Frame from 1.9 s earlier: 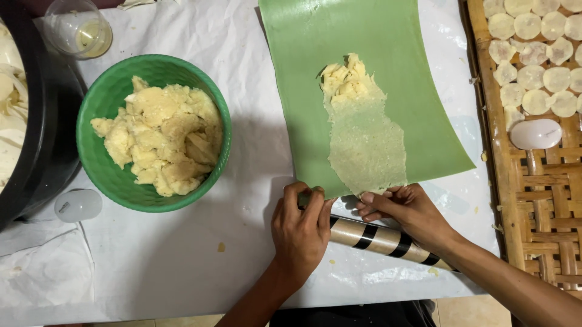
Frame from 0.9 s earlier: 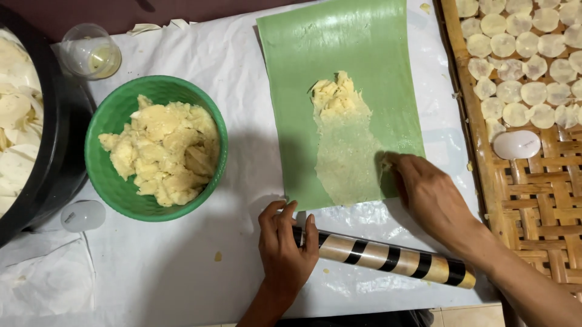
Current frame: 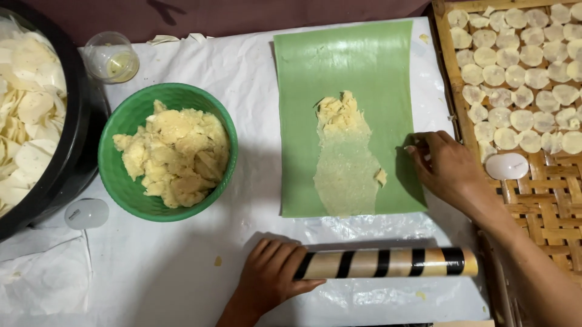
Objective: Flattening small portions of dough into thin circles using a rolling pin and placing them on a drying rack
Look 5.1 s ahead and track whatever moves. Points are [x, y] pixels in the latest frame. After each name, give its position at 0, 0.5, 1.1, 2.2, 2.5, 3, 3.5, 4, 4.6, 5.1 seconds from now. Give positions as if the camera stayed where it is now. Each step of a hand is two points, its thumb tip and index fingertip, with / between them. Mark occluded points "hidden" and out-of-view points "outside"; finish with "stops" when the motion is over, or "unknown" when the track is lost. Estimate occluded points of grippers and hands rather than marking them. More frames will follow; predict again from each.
wooden rolling pin with black stripes: [375, 263] [292, 137] [287, 137] [296, 138] [298, 139] [297, 140] [300, 140] [300, 143] [271, 111] [363, 156]
green leaf-like sheet: [346, 120] [359, 125] [359, 125] [359, 125] [359, 125] [359, 125] [359, 125] [359, 125] [336, 103] [333, 104]
lump of yellow dough: hidden [353, 112] [370, 67] [404, 184] [407, 184] [415, 193] [405, 190] [377, 165] stops
left hand: [324, 276]/[305, 251] [316, 218]/[305, 204] [314, 204]/[302, 200] [319, 206]/[304, 206] [321, 207]/[307, 206] [321, 206]/[308, 206] [322, 207]/[309, 206] [321, 209]/[308, 209] [303, 178]/[281, 181] [332, 172]/[313, 146]
right hand: [413, 149]/[421, 140] [353, 119]/[350, 103] [378, 63]/[391, 47] [393, 195]/[397, 186] [390, 209]/[395, 189] [428, 203]/[422, 178] [395, 199]/[400, 183] [427, 208]/[434, 192] [401, 172]/[399, 158] [392, 131]/[394, 107]

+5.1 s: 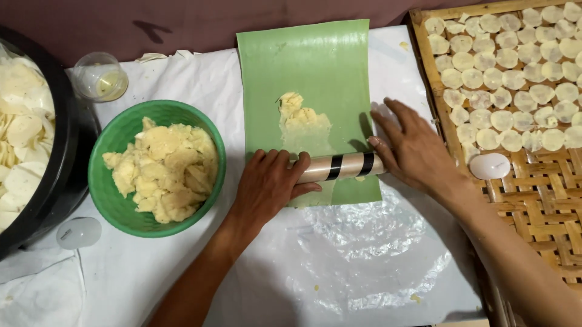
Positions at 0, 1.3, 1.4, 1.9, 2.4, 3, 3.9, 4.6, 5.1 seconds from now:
wooden rolling pin with black stripes: [350, 165] [349, 180] [352, 177] [349, 171] [358, 169] [362, 192] [349, 171] [360, 190] [367, 195]
left hand: [321, 184]/[301, 159] [320, 192]/[301, 157] [325, 190]/[306, 154] [332, 170]/[312, 132] [325, 130]/[300, 97] [337, 204]/[320, 171] [317, 149]/[291, 114] [328, 207]/[316, 179] [328, 179]/[310, 145]
right hand: [376, 139]/[376, 115] [379, 167]/[389, 129] [375, 162]/[386, 123] [371, 149]/[383, 109] [374, 129]/[386, 99] [384, 202]/[387, 164] [365, 140]/[374, 106] [365, 167]/[364, 144] [380, 175]/[388, 142]

